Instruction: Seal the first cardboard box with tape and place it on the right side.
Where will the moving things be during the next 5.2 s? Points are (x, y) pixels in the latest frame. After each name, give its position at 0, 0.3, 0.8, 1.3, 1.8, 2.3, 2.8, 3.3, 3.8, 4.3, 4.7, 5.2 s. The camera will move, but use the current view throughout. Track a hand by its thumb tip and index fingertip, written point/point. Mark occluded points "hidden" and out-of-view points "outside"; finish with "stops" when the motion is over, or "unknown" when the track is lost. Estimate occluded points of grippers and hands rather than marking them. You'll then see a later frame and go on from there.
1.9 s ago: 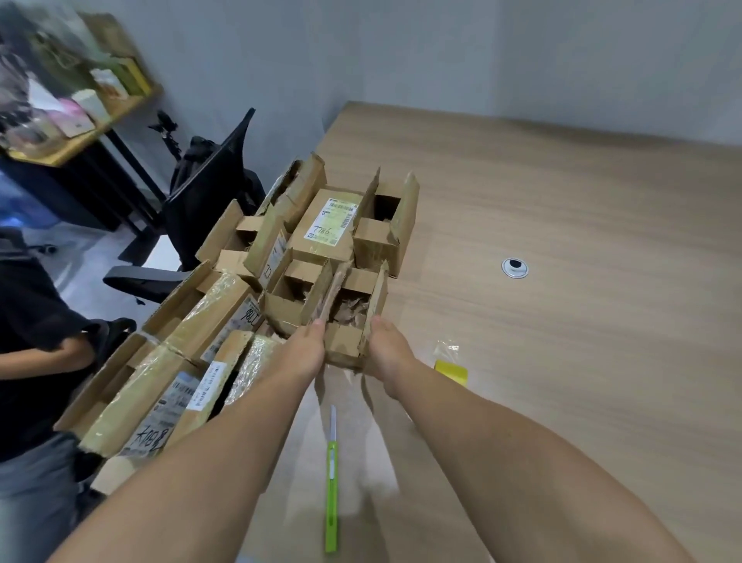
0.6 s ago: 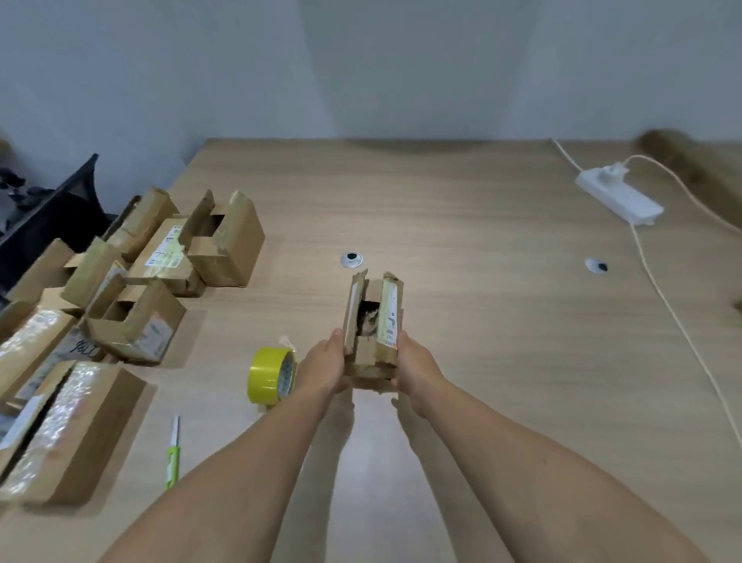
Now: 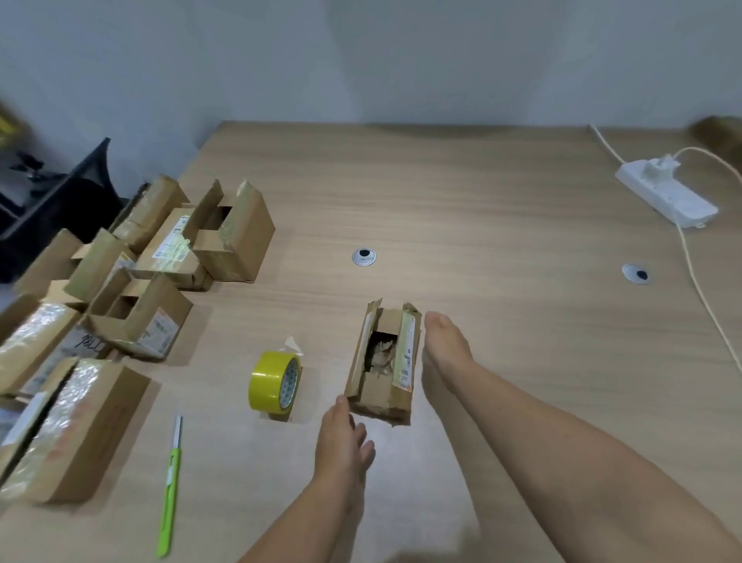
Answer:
small cardboard box with white label: (385, 363) (384, 359) (391, 368) (393, 379) (390, 376) (390, 376) (390, 376) (390, 376) (390, 376) (387, 373) (406, 382) (417, 384)
yellow tape roll: (275, 382) (275, 382) (275, 382) (275, 382) (275, 382) (272, 383) (274, 390) (273, 394) (279, 398) (314, 344) (366, 366) (372, 379)
left hand: (345, 399)/(355, 416) (336, 381)/(350, 388) (330, 327)/(360, 337) (334, 340)/(347, 352) (260, 340)/(264, 353) (280, 360)/(284, 363) (285, 367)/(285, 376) (283, 367)/(285, 374) (286, 367)/(288, 374) (356, 312)/(364, 320) (419, 361)/(413, 367) (414, 362)/(404, 364)
right hand: (433, 317)/(418, 332) (423, 299)/(407, 317) (456, 368)/(427, 376) (464, 382)/(446, 386) (440, 440)/(432, 451) (442, 443)/(433, 452) (457, 404)/(443, 407) (459, 395)/(450, 397) (452, 364)/(458, 348) (423, 371)/(418, 372) (437, 362)/(430, 363) (448, 360)/(435, 367)

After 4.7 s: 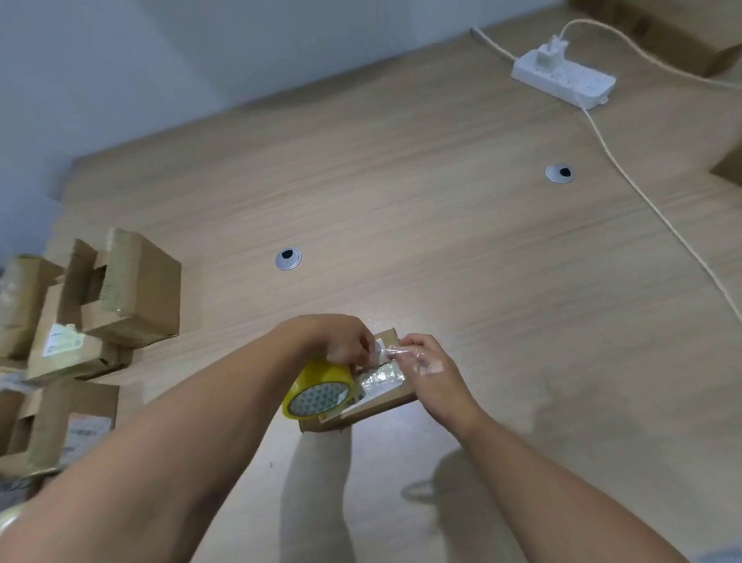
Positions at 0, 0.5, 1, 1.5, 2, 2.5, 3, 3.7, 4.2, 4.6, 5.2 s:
small cardboard box with white label: (369, 385) (379, 384) (379, 384) (382, 381) (363, 383) (355, 385) (346, 386) (343, 386) (345, 386) (343, 385) (341, 379)
yellow tape roll: (319, 390) (333, 395) (339, 397) (348, 398) (334, 400) (319, 384) (272, 404) (252, 422) (267, 424) (249, 407) (248, 399)
left hand: (374, 357)/(370, 366) (372, 357)/(364, 361) (376, 356)/(363, 362) (379, 353)/(367, 358) (381, 366)/(351, 348) (335, 376)/(310, 390) (317, 387)/(279, 391) (284, 393)/(252, 410) (297, 395)/(277, 398) (266, 389)/(258, 403) (271, 378)/(257, 393)
right hand: (393, 350)/(387, 354) (402, 346)/(393, 356) (402, 342)/(412, 360) (405, 337)/(401, 327) (393, 363)/(377, 329) (374, 342)/(369, 343) (372, 341)/(368, 345) (372, 340)/(368, 344) (376, 342)/(377, 332) (388, 338)/(377, 342) (392, 334)/(395, 360)

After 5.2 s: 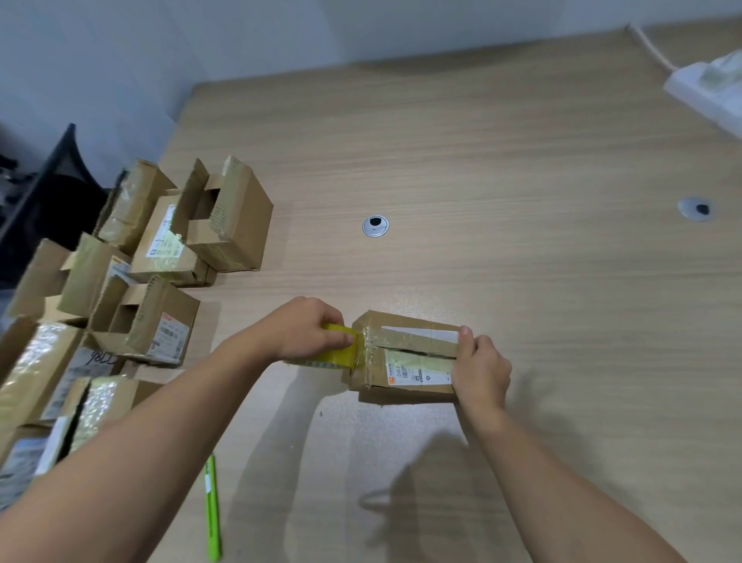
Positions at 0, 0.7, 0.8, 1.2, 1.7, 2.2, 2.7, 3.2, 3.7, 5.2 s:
small cardboard box with white label: (409, 356) (418, 353) (426, 355) (436, 360) (430, 363) (440, 353) (463, 357) (413, 379) (423, 358) (416, 355)
yellow tape roll: (326, 348) (363, 350) (377, 356) (419, 362) (358, 365) (401, 356) (454, 356) (468, 369) (427, 359) (342, 353)
left hand: (351, 335)/(336, 345) (390, 322)/(360, 327) (398, 322)/(370, 331) (393, 318)/(374, 331) (377, 331)/(337, 345) (415, 331)/(382, 349) (416, 321)/(386, 337) (442, 334)/(422, 344) (410, 343)/(376, 352) (377, 341)/(341, 338)
right hand: (471, 329)/(466, 354) (442, 311)/(448, 291) (415, 314)/(421, 294) (410, 319)/(420, 320) (411, 321)/(422, 324) (456, 317)/(448, 320) (490, 314)/(486, 291) (458, 332)/(454, 315) (464, 337)/(463, 320) (460, 325)/(465, 313)

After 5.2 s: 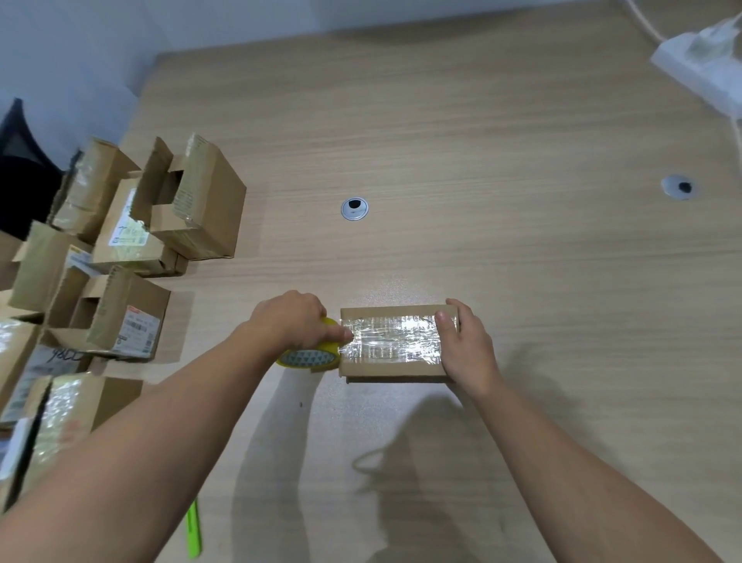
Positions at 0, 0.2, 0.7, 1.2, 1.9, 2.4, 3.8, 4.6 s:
small cardboard box with white label: (397, 342) (396, 343) (401, 337) (409, 342) (416, 338) (399, 335) (415, 329) (417, 329)
yellow tape roll: (310, 349) (309, 345) (287, 348) (255, 365) (266, 370) (244, 365) stops
green utility knife: (194, 527) (194, 527) (194, 527) (194, 527) (194, 527) (194, 527) (306, 344) (309, 368)
left hand: (356, 330)/(319, 327) (356, 331)/(318, 324) (343, 320)/(332, 331) (338, 337)/(326, 348) (350, 331)/(327, 342) (209, 371)/(208, 376) (291, 344)/(297, 364) (296, 370)/(303, 376)
right hand: (441, 311)/(447, 299) (441, 312)/(449, 298) (342, 391)/(349, 298) (361, 391)/(361, 311) (363, 389)/(367, 304) (341, 378)/(348, 291) (355, 364)/(368, 279) (357, 359)/(375, 275)

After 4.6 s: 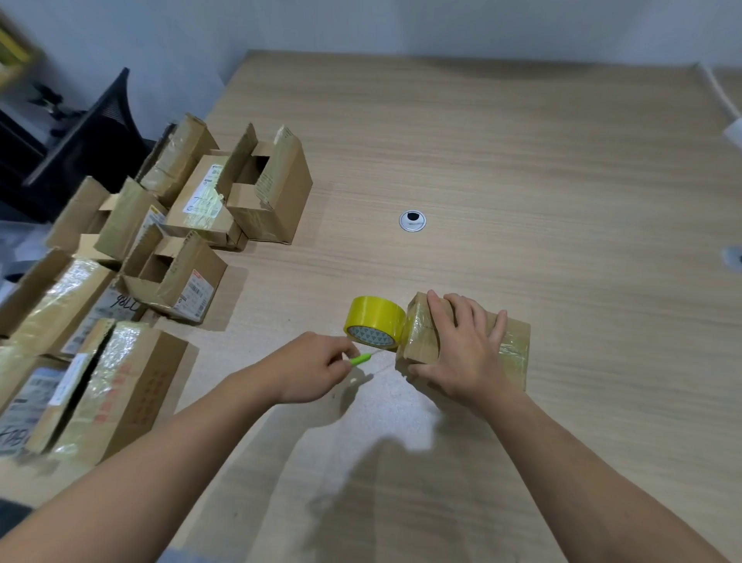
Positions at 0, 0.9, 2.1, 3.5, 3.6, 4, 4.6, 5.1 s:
small cardboard box with white label: (464, 345) (462, 344) (480, 350) (480, 350) (480, 350) (480, 350) (476, 352) (469, 348)
yellow tape roll: (374, 323) (378, 321) (320, 366) (254, 343) stops
green utility knife: (359, 360) (316, 397) stops
left hand: (345, 360)/(350, 367) (400, 316)/(407, 312) (341, 323)/(347, 321) (239, 368)/(245, 371) (241, 367)/(245, 369) (214, 296)/(216, 308) (450, 325)/(441, 328) (409, 312)/(427, 324)
right hand: (402, 362)/(433, 286) (405, 369)/(408, 320) (340, 325)/(346, 315) (288, 301)/(302, 290) (293, 303)/(303, 293) (317, 300)/(315, 305) (522, 340)/(542, 336) (528, 321)/(519, 321)

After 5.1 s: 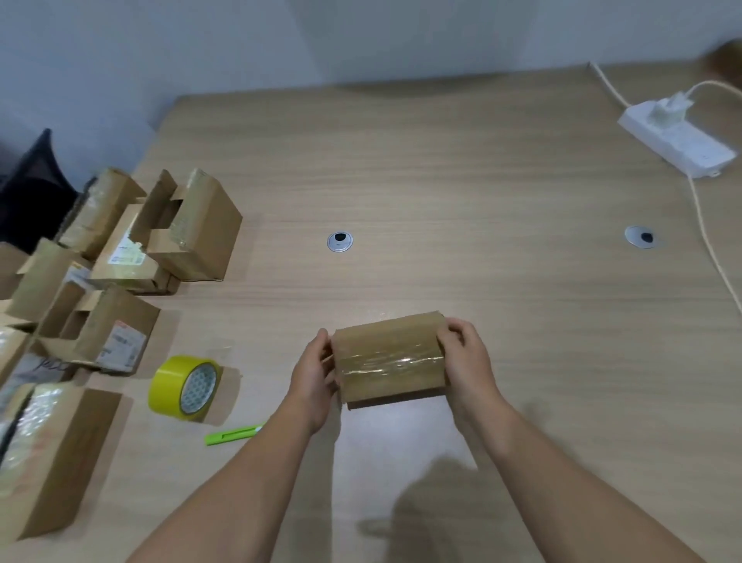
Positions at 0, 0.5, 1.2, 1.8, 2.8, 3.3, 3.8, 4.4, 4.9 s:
small cardboard box with white label: (390, 359) (381, 373) (379, 379) (382, 382) (382, 382) (381, 383) (381, 385) (383, 385) (376, 373)
left hand: (327, 332)/(344, 342) (315, 345)/(318, 346) (332, 370)/(317, 345) (368, 366)/(342, 357) (370, 368)/(346, 360) (336, 366)/(341, 360) (369, 380)/(343, 361) (341, 385)/(323, 354) (322, 378)/(320, 352)
right hand: (436, 325)/(433, 326) (428, 352)/(439, 343) (424, 361)/(432, 339) (387, 361)/(418, 360) (387, 361)/(422, 359) (424, 362)/(424, 360) (384, 381)/(422, 360) (417, 378)/(423, 360) (432, 347)/(419, 340)

